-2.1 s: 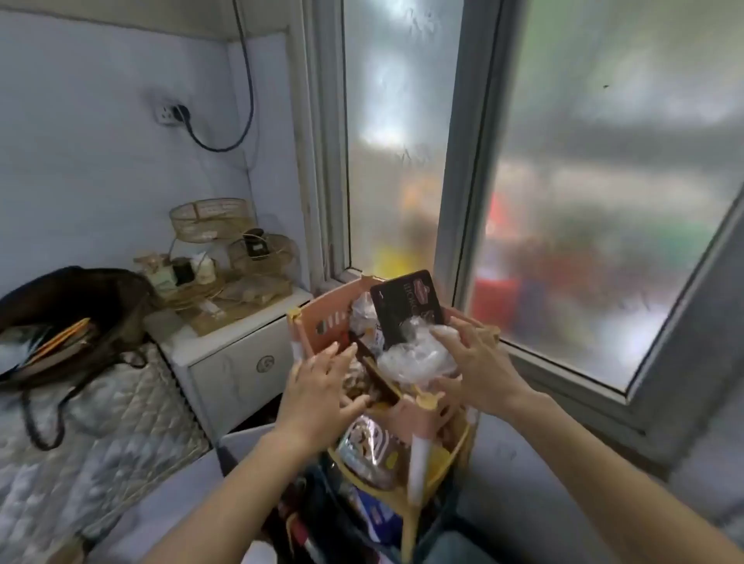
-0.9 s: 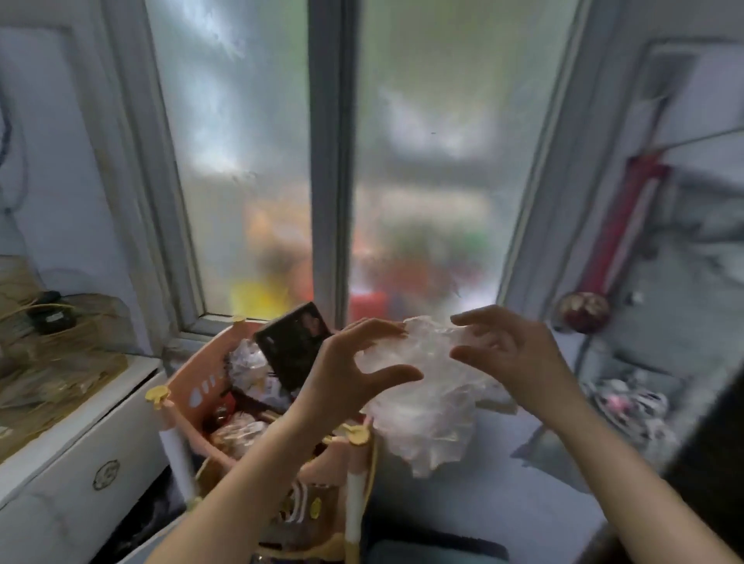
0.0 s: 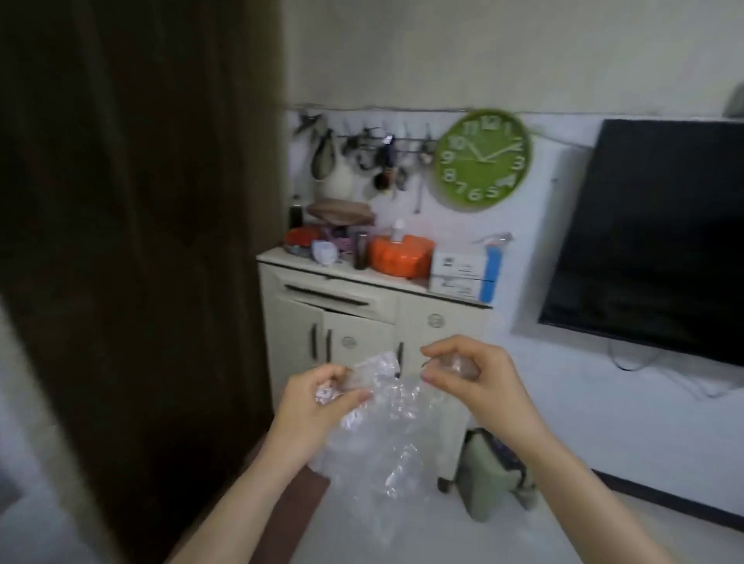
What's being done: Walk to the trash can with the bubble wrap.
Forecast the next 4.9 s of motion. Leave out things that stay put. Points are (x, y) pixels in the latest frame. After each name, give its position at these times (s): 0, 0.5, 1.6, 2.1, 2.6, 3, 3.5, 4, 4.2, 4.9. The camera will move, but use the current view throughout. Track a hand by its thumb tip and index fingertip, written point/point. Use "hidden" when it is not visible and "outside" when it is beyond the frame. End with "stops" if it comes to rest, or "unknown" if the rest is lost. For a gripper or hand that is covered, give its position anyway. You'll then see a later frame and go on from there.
clear plastic bag (bubble wrap): (381, 436) (611, 398) outside outside outside outside outside outside outside outside
left hand: (374, 398)/(362, 399) (629, 384)/(622, 355) outside outside outside outside outside outside outside outside
right hand: (418, 375)/(421, 359) (612, 346)/(627, 330) outside outside outside outside outside outside outside outside

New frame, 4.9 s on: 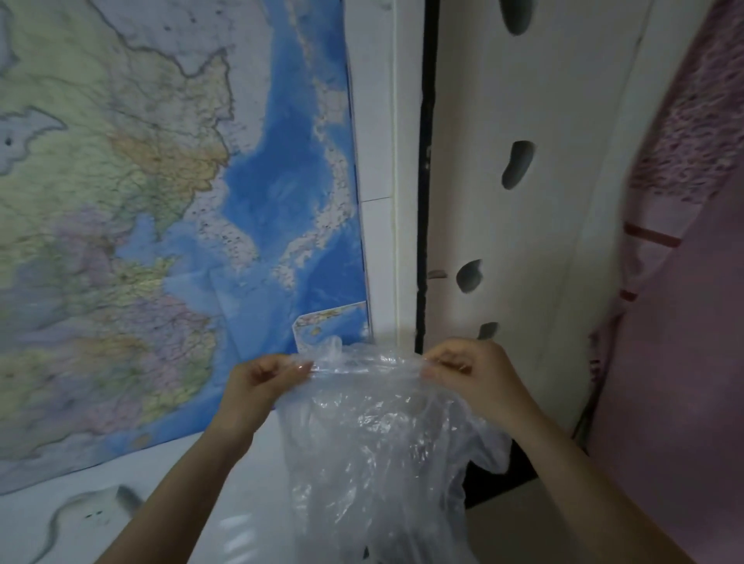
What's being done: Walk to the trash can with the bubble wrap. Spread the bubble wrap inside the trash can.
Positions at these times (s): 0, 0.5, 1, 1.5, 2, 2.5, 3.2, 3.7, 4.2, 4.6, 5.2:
clear plastic bag (bubble wrap): (381, 448) (387, 431) (426, 380) (469, 382) (450, 385) (435, 407) (444, 430) (431, 426) (452, 479) outside outside
left hand: (308, 367)/(312, 374) (345, 359)/(339, 359) (354, 355)/(350, 354) (420, 376)/(392, 348) (417, 332)/(413, 340) (346, 379)/(352, 385) (435, 389)/(425, 392) (379, 453)/(310, 418) (392, 502)/(380, 483) (394, 560)/(385, 563) outside
right hand: (418, 372)/(417, 365) (396, 372)/(394, 324) (456, 320)/(456, 306) (473, 311)/(468, 279) (508, 336)/(477, 291) (496, 349)/(504, 345) (449, 407)/(427, 359) (453, 375)/(446, 369) (468, 427)/(469, 432) (468, 521)/(482, 530) (438, 555)/(442, 539)

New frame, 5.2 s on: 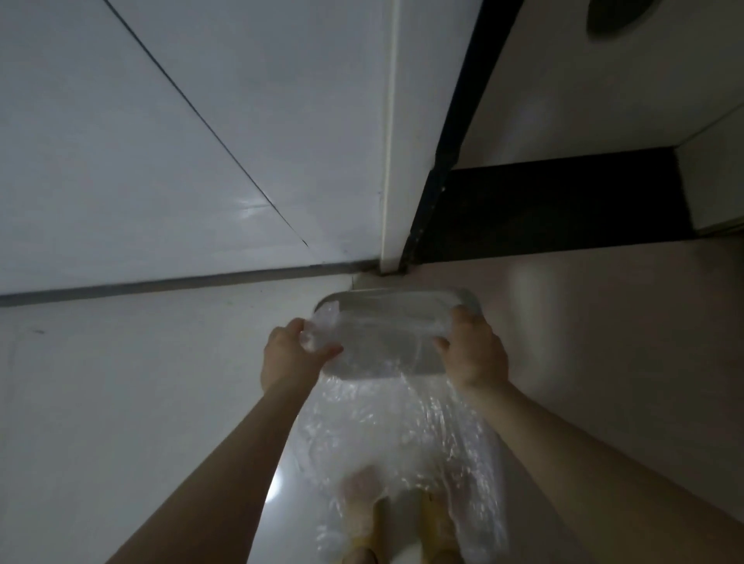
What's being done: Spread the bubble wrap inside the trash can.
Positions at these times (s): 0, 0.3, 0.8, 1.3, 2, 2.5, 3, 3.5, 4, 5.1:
clear plastic bag (bubble wrap): (395, 419) (403, 403) (396, 387) (410, 402) (401, 375) (401, 377) (404, 381) (395, 377) (399, 366) (374, 352)
left hand: (340, 344)/(314, 329) (352, 332)/(332, 313) (348, 370)/(322, 313) (351, 416)/(299, 336) (337, 367)/(311, 299) (353, 372)/(342, 295) (373, 434)/(339, 358) (345, 395)/(331, 333) (379, 402)/(336, 342) (368, 407)/(312, 347)
right hand: (436, 332)/(453, 305) (439, 328)/(444, 311) (427, 381)/(447, 330) (418, 356)/(443, 306) (457, 372)/(465, 318) (448, 352)/(459, 315) (474, 389)/(484, 337) (433, 361)/(445, 314) (452, 387)/(469, 335) (422, 363)/(430, 310)

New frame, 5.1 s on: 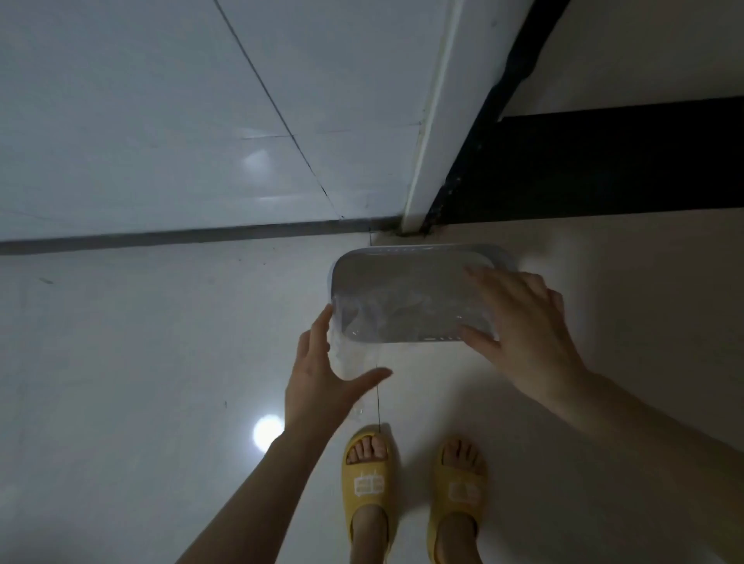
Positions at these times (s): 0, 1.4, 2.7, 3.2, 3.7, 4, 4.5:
clear plastic bag (bubble wrap): (401, 314) (391, 311) (415, 296) (420, 290) (418, 286) (425, 285) (424, 299)
left hand: (393, 372)/(332, 306) (300, 259)/(303, 276) (341, 291)/(335, 247) (338, 313)/(332, 244) (343, 323)/(327, 225) (341, 335)/(343, 230) (340, 351)/(340, 250)
right hand: (454, 328)/(465, 271) (346, 230)/(352, 231) (512, 322)/(508, 288) (537, 293)/(498, 262) (517, 289)/(485, 272) (508, 308)/(496, 223) (513, 358)/(503, 242)

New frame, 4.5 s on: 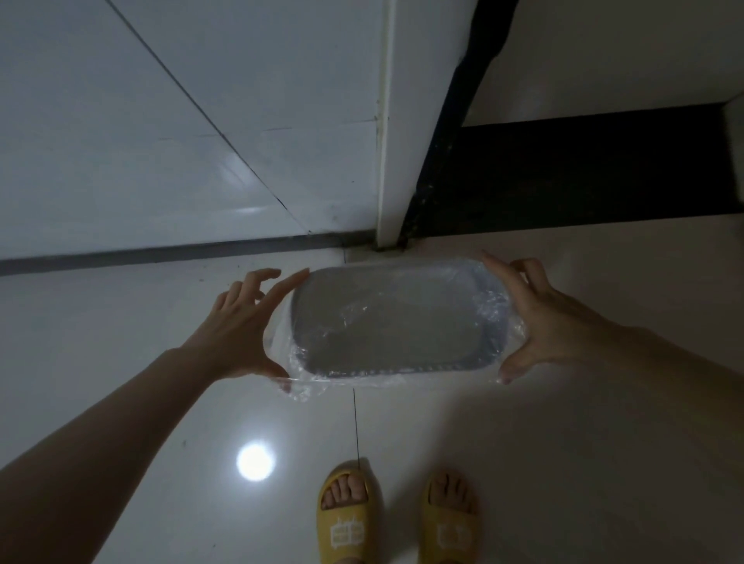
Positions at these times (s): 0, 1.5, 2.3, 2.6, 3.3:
left hand: (299, 387)/(300, 269) (286, 378)/(268, 292) (336, 390)/(315, 262) (339, 396)/(311, 261) (332, 386)/(315, 252)
right hand: (500, 388)/(482, 254) (510, 398)/(527, 301) (468, 385)/(476, 257) (466, 393)/(493, 253) (443, 384)/(454, 246)

